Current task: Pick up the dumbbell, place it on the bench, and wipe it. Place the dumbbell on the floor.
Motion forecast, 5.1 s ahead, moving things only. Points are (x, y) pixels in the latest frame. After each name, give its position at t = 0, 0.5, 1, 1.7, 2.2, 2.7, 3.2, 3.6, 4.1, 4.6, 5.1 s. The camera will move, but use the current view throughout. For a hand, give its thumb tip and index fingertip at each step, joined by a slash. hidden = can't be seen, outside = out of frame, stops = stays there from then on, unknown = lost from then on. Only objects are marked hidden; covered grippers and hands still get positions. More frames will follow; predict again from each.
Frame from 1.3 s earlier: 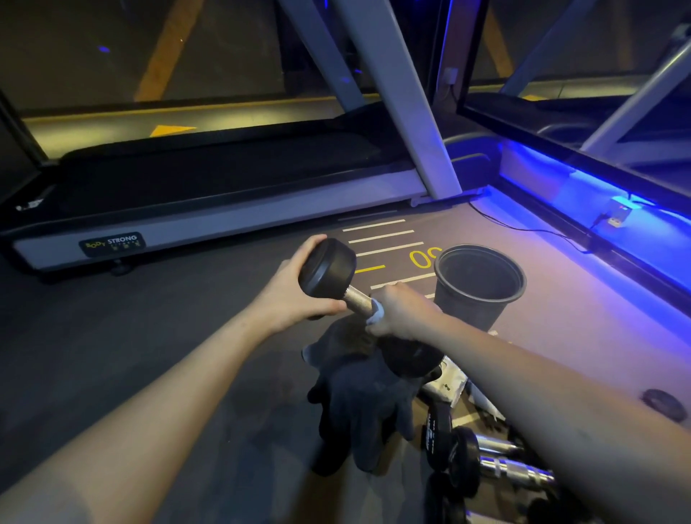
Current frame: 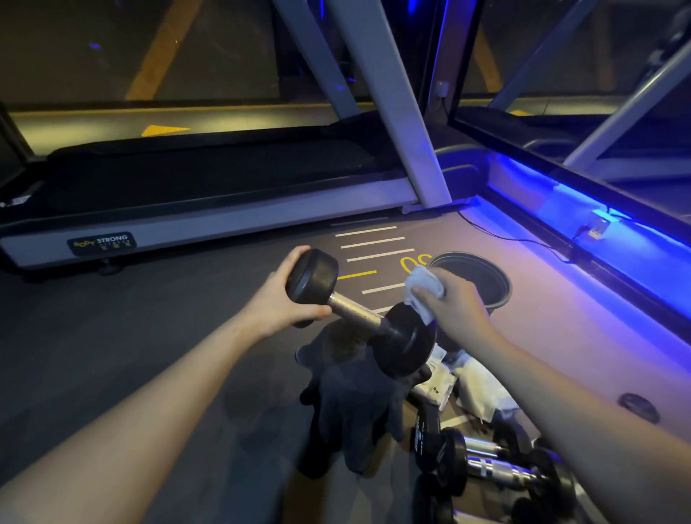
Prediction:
black dumbbell with chrome handle: (357, 313) (358, 315) (347, 320) (393, 317) (523, 433) outside outside outside stops
white wet wipe: (421, 290) (429, 316) (425, 319) (480, 316) (557, 448) outside outside outside outside (566, 480) (518, 389)
left hand: (330, 311)/(313, 245) (328, 313)/(312, 251) (312, 330)/(300, 267) (359, 312)/(338, 256) (471, 416)/(446, 346) outside/(446, 513) outside outside outside/(406, 499) (448, 507)/(441, 417) (450, 403)/(451, 332)
right hand: (416, 289)/(416, 284) (402, 320)/(416, 300) (383, 340)/(405, 306) (434, 338)/(448, 305) (592, 474)/(595, 429) outside outside outside outside (548, 509)/(545, 461) (501, 412)/(494, 369)

